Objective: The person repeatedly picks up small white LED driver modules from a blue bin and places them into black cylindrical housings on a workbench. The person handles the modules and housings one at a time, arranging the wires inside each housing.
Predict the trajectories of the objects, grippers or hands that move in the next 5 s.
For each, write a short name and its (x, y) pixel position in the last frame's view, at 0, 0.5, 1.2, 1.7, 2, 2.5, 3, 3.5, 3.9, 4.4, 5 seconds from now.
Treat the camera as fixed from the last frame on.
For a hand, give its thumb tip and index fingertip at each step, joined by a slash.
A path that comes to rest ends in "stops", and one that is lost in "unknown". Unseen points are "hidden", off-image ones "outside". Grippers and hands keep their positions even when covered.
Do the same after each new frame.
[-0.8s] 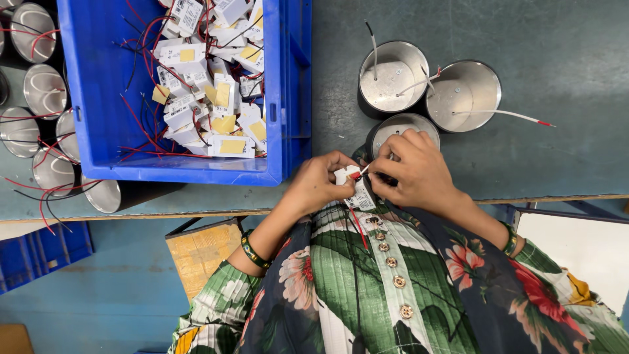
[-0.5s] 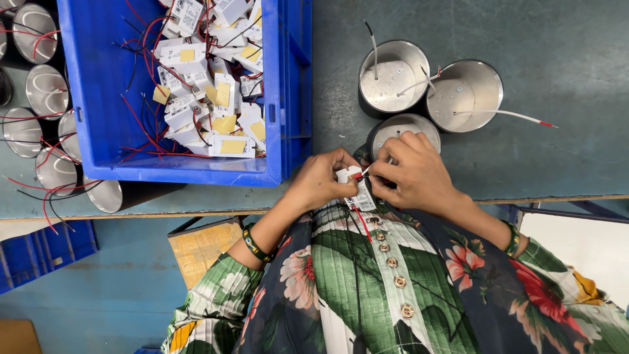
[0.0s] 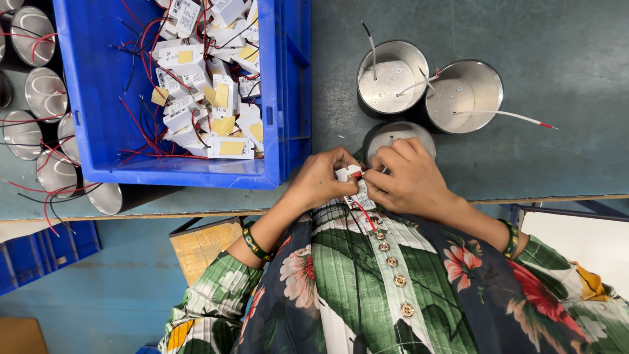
white LED driver module with red and black wires: (356, 188) (355, 188) (400, 160) (409, 145) (405, 141) (407, 139) (405, 155) (422, 145) (434, 134) (423, 145) (376, 140)
small yellow adhesive backing paper: hidden hidden (393, 171) (396, 156) (389, 147) (389, 146) (366, 140) hidden hidden hidden hidden
left hand: (353, 188)/(350, 171) (353, 185)/(351, 170) (338, 160)/(363, 146) (390, 176)/(387, 169) (384, 172)/(380, 164) (384, 170)/(379, 161) (364, 144)/(354, 139) (195, 122)/(173, 132) (348, 163)/(337, 144) (405, 200)/(392, 140) (384, 161)/(366, 119)
right hand: (369, 183)/(374, 179) (369, 181)/(370, 172) (399, 179)/(397, 134) (423, 154)/(415, 123) (407, 153)/(410, 119) (407, 152)/(418, 117) (423, 153)/(404, 134) (446, 140)/(436, 112) (451, 143)/(456, 104) (431, 176)/(442, 117) (379, 164)/(396, 118)

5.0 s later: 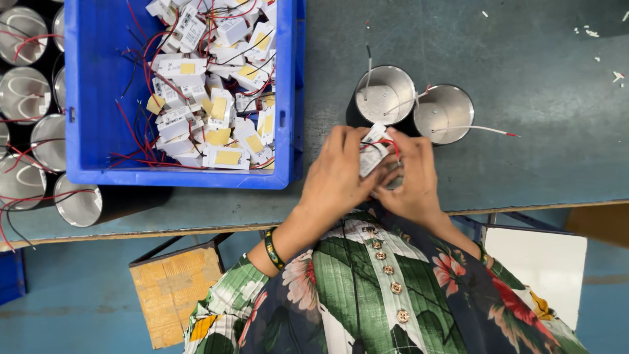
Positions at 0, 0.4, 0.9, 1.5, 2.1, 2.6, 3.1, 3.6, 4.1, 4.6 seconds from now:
white LED driver module with red and black wires: (372, 150) (362, 153) (375, 163) (391, 158) (385, 168) (388, 169) (386, 160) (349, 145) (1, 272) (75, 171)
black cylindrical housing with silver interior: (385, 169) (385, 169) (385, 169) (385, 169) (385, 169) (385, 169) (385, 169) (350, 140) outside (66, 176)
left hand: (381, 169)/(365, 131) (365, 167)/(356, 138) (373, 175)/(375, 146) (379, 170)/(385, 150) (374, 162)/(379, 153) (377, 163)/(382, 152) (365, 200)/(369, 177) (340, 198)/(334, 179) (49, 262)/(21, 269) (102, 186)/(89, 177)
right hand: (372, 175)/(391, 131) (410, 160)/(410, 147) (393, 148)/(388, 137) (414, 148)/(416, 128) (416, 161)/(421, 144) (415, 155)/(418, 141) (449, 161)/(450, 150) (509, 98)/(509, 84) (467, 85)/(468, 74) (363, 90)/(365, 81)

